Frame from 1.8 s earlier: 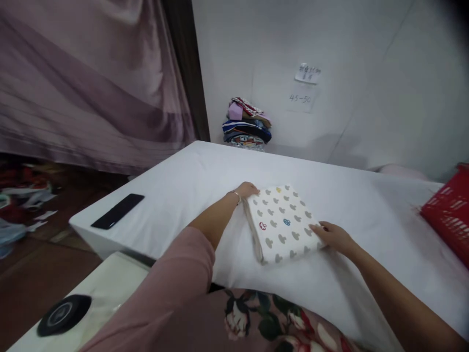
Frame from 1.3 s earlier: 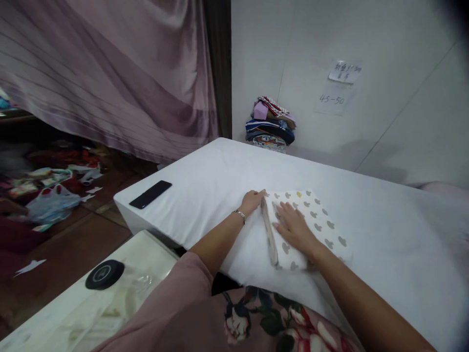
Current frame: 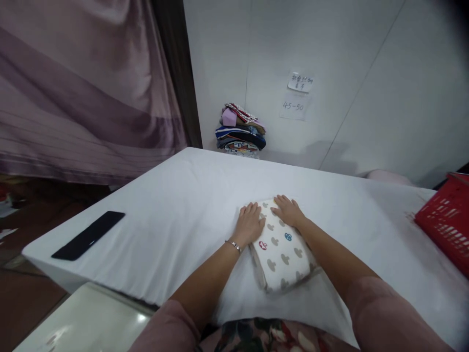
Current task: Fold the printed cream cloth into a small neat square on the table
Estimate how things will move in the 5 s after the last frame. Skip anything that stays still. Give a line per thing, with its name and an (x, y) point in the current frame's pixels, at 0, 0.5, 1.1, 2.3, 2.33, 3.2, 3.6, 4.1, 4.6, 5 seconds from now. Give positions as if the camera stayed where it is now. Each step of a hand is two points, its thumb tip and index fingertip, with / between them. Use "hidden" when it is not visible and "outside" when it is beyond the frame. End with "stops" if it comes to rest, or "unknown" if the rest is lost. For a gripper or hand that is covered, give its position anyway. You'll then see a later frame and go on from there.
printed cream cloth: (280, 242) (280, 244) (284, 239) (291, 213) (291, 213) (297, 213) stops
left hand: (264, 219)/(262, 208) (264, 219)/(262, 208) (263, 216)/(263, 208) (278, 229)/(266, 240) (278, 228)/(266, 239) (265, 213)/(265, 215) (266, 214)/(265, 215) (263, 209)/(262, 209) (269, 197)/(265, 202) (264, 199)/(264, 202)
right hand: (272, 209)/(273, 199) (272, 206)/(272, 198) (302, 224)/(305, 220) (288, 188)/(285, 171) (287, 188)/(284, 173) (269, 220)/(274, 220) (275, 219)/(272, 218) (274, 219)/(271, 219) (272, 219)/(271, 219) (266, 228)/(262, 225)

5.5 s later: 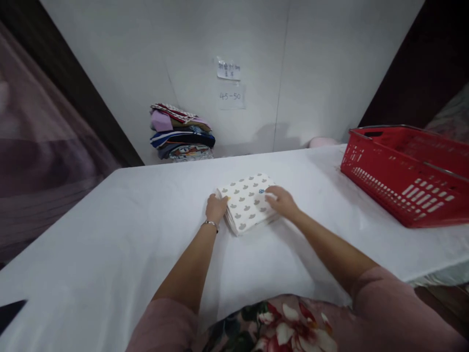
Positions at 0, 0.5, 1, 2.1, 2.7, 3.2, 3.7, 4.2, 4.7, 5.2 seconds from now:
printed cream cloth: (250, 201) (255, 199) (254, 199) (262, 200) stops
left hand: (227, 196)/(216, 194) (249, 219)/(248, 210) (250, 229)/(249, 215) (259, 234)/(259, 219) (231, 213)/(234, 214) stops
right hand: (267, 197)/(263, 193) (293, 205)/(287, 194) (290, 208)/(286, 196) (298, 202)/(291, 195) (258, 219)/(253, 217) (238, 211)/(242, 212) (238, 211)/(241, 215) (241, 210)/(242, 213) (239, 213)/(241, 216) (242, 214)/(242, 215)

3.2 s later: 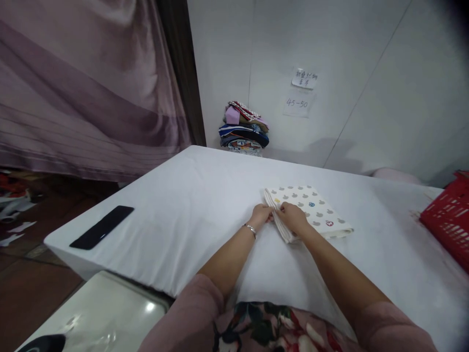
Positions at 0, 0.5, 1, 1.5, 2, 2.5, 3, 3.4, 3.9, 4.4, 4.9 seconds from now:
left hand: (274, 208)/(274, 212) (275, 209)/(274, 211) (275, 210)/(274, 211) (273, 207)/(273, 211) (273, 210)/(274, 212) (273, 211)/(272, 211) (273, 209)/(276, 212) (275, 213)/(279, 214) (276, 206)/(275, 211) (269, 196)/(266, 194) (271, 197)/(270, 203)

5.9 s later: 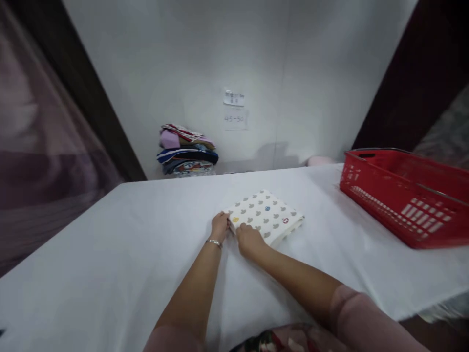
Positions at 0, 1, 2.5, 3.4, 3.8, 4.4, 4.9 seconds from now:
printed cream cloth: (265, 217) (264, 216) (264, 218) (261, 223) (261, 223) (266, 221) (269, 231)
left hand: (231, 213)/(231, 216) (252, 224)/(251, 216) (255, 253)/(262, 244) (262, 229)/(255, 217) (262, 223)/(254, 215) (250, 213)/(241, 204) (243, 230)/(230, 221)
right hand: (244, 241)/(238, 234) (276, 240)/(265, 235) (295, 215)/(292, 213) (261, 204)/(261, 194) (262, 204)/(262, 195) (273, 203)/(274, 197) unknown

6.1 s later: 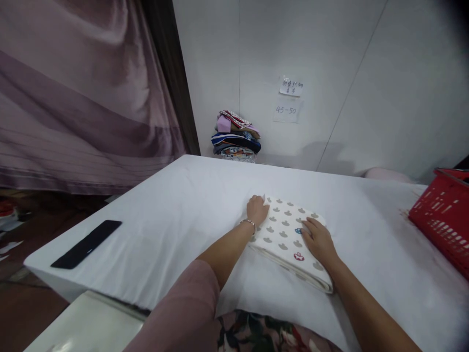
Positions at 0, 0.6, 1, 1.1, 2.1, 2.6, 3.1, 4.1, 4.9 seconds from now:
printed cream cloth: (291, 236) (291, 236) (291, 237) (291, 237) (291, 239) (290, 234) (291, 237) (287, 234) (282, 229)
left hand: (266, 206)/(264, 204) (269, 201)/(263, 203) (263, 201)/(261, 205) (263, 201)/(262, 204) (266, 197)/(263, 202) (262, 213)/(257, 221) (262, 214)/(259, 210) (247, 228)/(256, 220) (256, 206)/(250, 200)
right hand: (304, 229)/(302, 222) (303, 229)/(301, 223) (303, 229)/(300, 223) (302, 228)/(299, 222) (295, 222)/(294, 212) (279, 239)/(278, 227) (271, 257)/(269, 237) (303, 287)/(299, 261) (310, 238)/(307, 235)

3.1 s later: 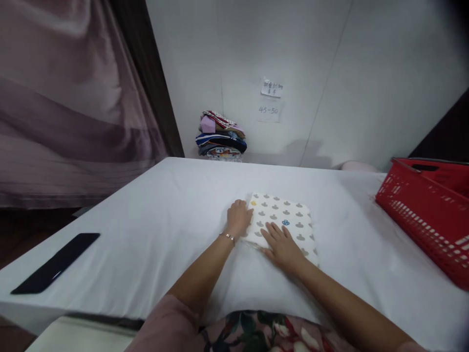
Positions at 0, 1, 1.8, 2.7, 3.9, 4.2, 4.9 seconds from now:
printed cream cloth: (281, 228) (277, 226) (272, 222) (269, 228) (269, 228) (270, 228) (266, 225)
left hand: (252, 210)/(249, 207) (238, 225)/(247, 217) (245, 203)/(239, 198) (249, 220)/(246, 212) (248, 220)/(244, 210) (249, 221)/(246, 210) (249, 220)/(249, 212)
right hand: (263, 249)/(260, 231) (294, 272)/(289, 250) (297, 227)/(294, 225) (251, 196)/(245, 191) (249, 192)/(247, 191) (247, 194)/(246, 194) (236, 202)/(236, 199)

